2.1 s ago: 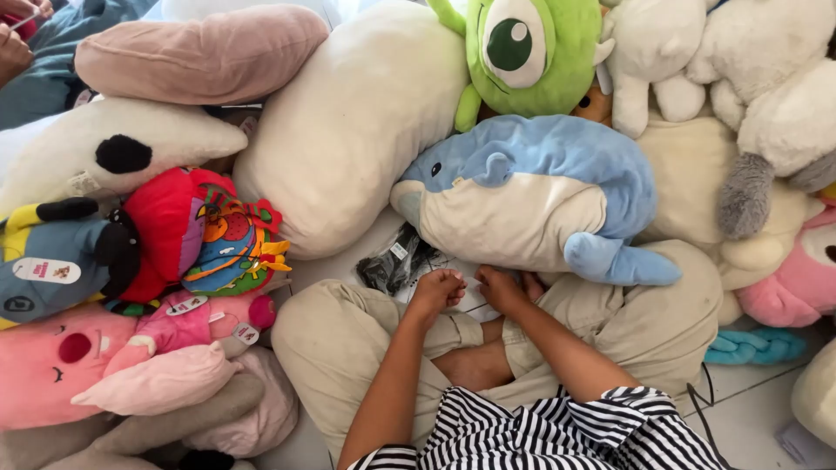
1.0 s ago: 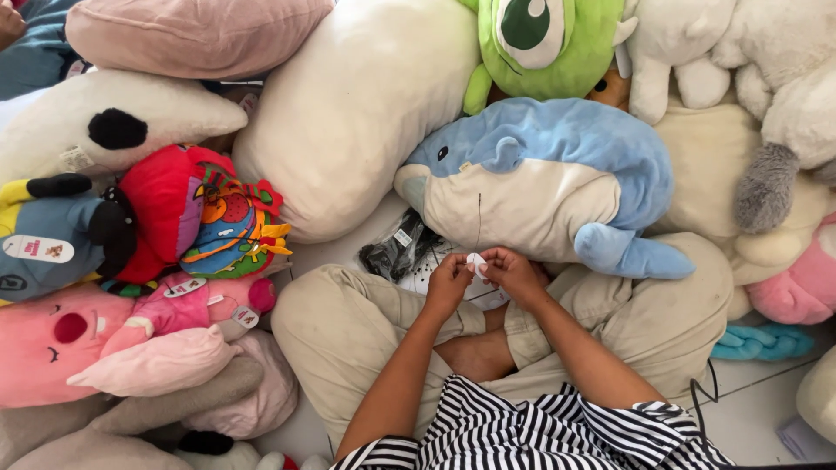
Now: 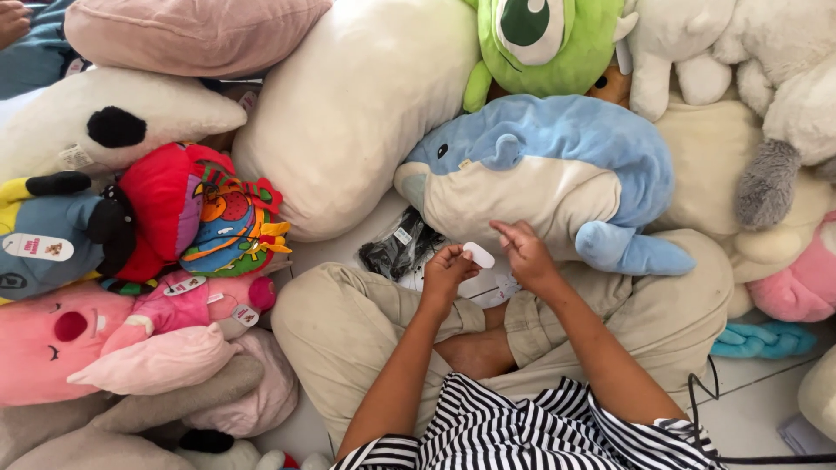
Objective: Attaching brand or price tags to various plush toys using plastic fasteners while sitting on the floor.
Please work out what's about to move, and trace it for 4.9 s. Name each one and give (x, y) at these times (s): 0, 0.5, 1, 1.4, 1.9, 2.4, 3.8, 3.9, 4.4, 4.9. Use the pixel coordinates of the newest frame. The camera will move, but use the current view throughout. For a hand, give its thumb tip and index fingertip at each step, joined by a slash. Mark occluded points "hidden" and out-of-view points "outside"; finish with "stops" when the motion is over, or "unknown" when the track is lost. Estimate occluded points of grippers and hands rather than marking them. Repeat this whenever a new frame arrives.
left hand: (468, 253)/(470, 248) (481, 266)/(482, 253) (463, 252)/(470, 254) (447, 245)/(461, 250) (478, 257)/(474, 251) (476, 259)/(475, 258) (473, 260)/(472, 262) (473, 260)/(472, 264) (480, 263)/(475, 266) (474, 257)/(475, 255)
right hand: (503, 237)/(492, 222) (484, 251)/(478, 244) (499, 244)/(496, 242) (484, 267)/(484, 270) (484, 254)/(480, 246) (484, 257)/(489, 260) (478, 260)/(485, 262) (479, 260)/(484, 262) (479, 259)/(483, 261) (483, 252)/(485, 231)

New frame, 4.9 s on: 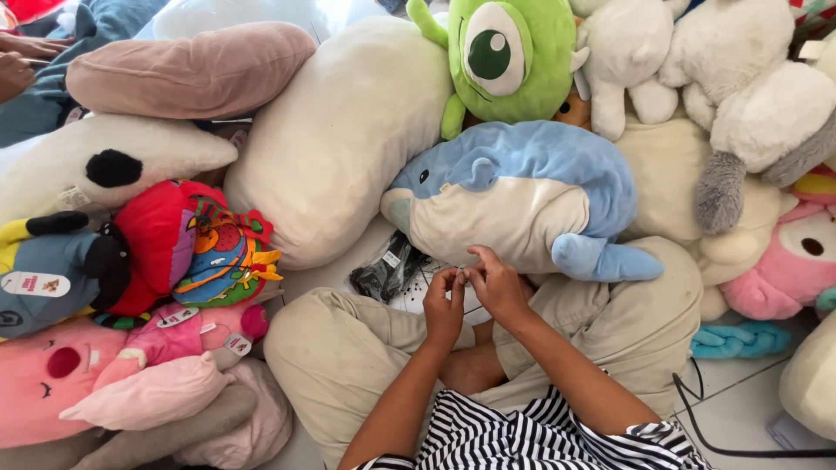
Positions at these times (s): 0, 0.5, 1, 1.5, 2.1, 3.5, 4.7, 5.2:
white oval brand tag: (461, 277) (467, 279) (469, 256) (477, 222) hidden hidden hidden hidden
thin black plastic fastener: hidden hidden hidden (466, 199) (452, 179) (457, 193) stops
left hand: (459, 275)/(459, 273) (455, 272)/(456, 260) (453, 244)/(458, 250) (456, 189)/(461, 194) (439, 192)/(437, 180) (449, 198)/(448, 198) stops
right hand: (467, 270)/(468, 250) (469, 272)/(467, 267) (469, 254)/(468, 250) (471, 203)/(470, 200) (470, 182)/(464, 178) (471, 189)/(471, 192) stops

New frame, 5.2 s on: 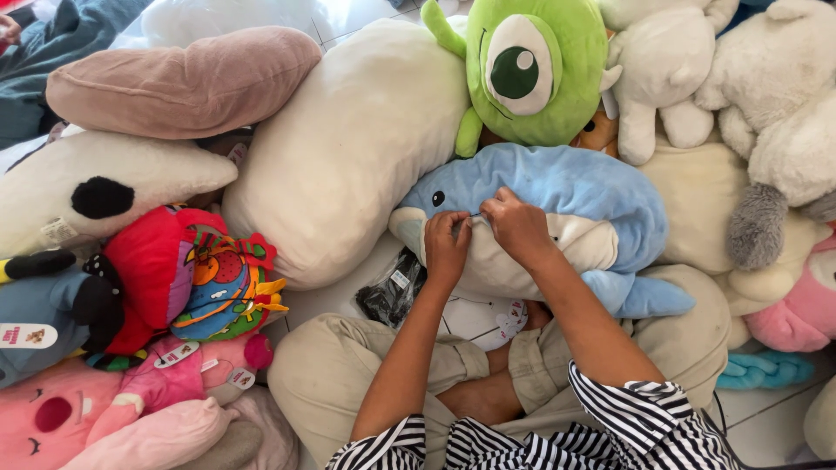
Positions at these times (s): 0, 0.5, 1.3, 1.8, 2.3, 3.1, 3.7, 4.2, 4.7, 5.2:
right hand: (488, 213)/(488, 215) (489, 211)/(491, 215) (490, 211)/(490, 216) (486, 212)/(488, 216) (488, 208)/(489, 219) (476, 218)/(482, 217) stops

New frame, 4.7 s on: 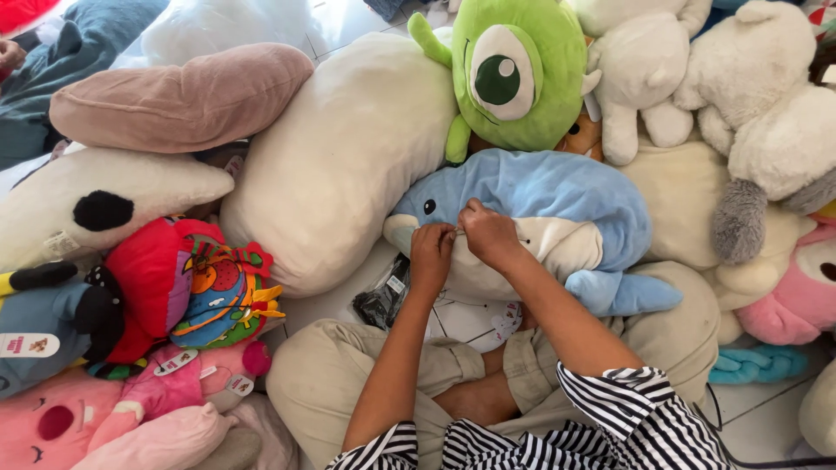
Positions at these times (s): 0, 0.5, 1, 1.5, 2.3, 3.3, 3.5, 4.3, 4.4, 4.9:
white oval brand tag: hidden hidden hidden hidden (459, 225) hidden hidden (467, 241) stops
left hand: (453, 232)/(453, 230) (454, 232)/(455, 230) (448, 234)/(450, 224) (434, 232)/(431, 223) (425, 225)/(418, 218) (439, 218)/(441, 216) stops
right hand: (466, 224)/(470, 227) (467, 226)/(470, 224) (464, 228)/(467, 230) (469, 224)/(456, 221) (455, 221)/(445, 202) (452, 223)/(450, 221) (454, 225)/(452, 224) (460, 206)/(456, 202) (458, 208)/(452, 206) (453, 213)/(451, 206)

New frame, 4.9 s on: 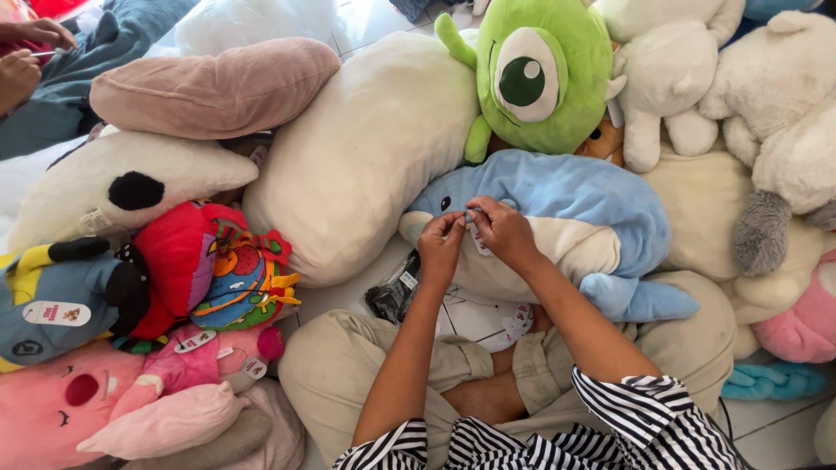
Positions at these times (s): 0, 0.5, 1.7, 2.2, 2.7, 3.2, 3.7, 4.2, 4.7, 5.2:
blue and white dolphin plush: (538, 226) (538, 226) (538, 226) (538, 226) (538, 226) (538, 226) (538, 226) (538, 226) (538, 226) (522, 246)
white oval brand tag: (479, 239) (479, 238) (482, 239) (481, 241) (483, 238) (482, 236) (478, 235) (474, 233) (470, 232) (449, 254)
left hand: (462, 219)/(463, 215) (463, 221)/(465, 217) (461, 220)/(466, 221) (463, 228)/(465, 228) (463, 220)/(464, 219) (465, 222)/(464, 221) (461, 226)/(465, 227) (463, 230)/(467, 232) (454, 245)/(446, 235) (473, 268)/(439, 272)
right hand: (471, 212)/(470, 205) (469, 215)/(467, 213) (465, 216)/(468, 216) (464, 224)/(469, 226) (470, 219)/(469, 216) (472, 216)/(474, 216) (468, 221)/(470, 221) (469, 225)/(471, 227) (529, 193)/(527, 180) (526, 242)/(580, 211)

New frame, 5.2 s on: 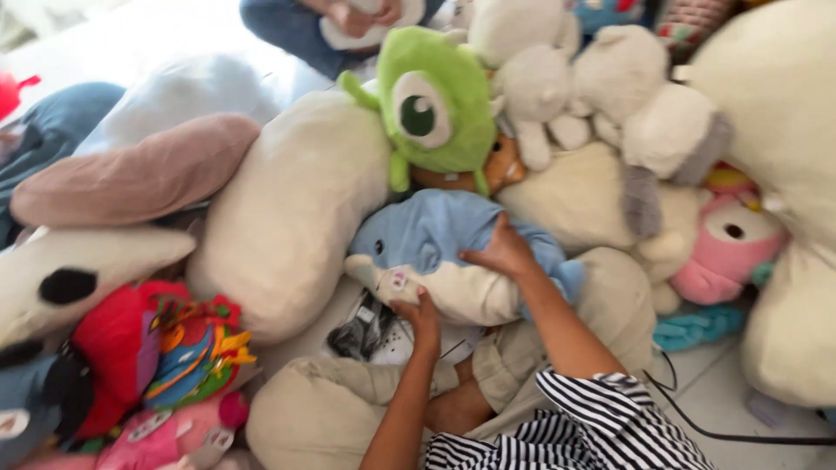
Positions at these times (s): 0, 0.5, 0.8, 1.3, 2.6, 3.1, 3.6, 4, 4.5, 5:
blue and white dolphin plush: (457, 257) (448, 275) (448, 275) (442, 266) outside outside outside outside hidden hidden
white oval brand tag: (397, 281) (391, 307) (395, 311) hidden outside hidden hidden hidden hidden hidden
orange giraffe plush: hidden hidden hidden hidden outside outside outside outside (552, 87) (551, 83)
left hand: (421, 289)/(394, 300) (421, 284)/(401, 297) (423, 288)/(399, 292) (431, 292)/(405, 277) (782, 147)/(783, 115) (658, 190)/(674, 153) (715, 162)/(742, 116) (701, 169)/(726, 148) (522, 205)/(523, 197) (513, 175)/(501, 161)
right hand: (458, 252)/(501, 215) (449, 302)/(448, 271) (438, 304)/(450, 268) (504, 240)/(518, 222) outside outside outside outside (658, 118)/(652, 124) (556, 164)/(653, 114)

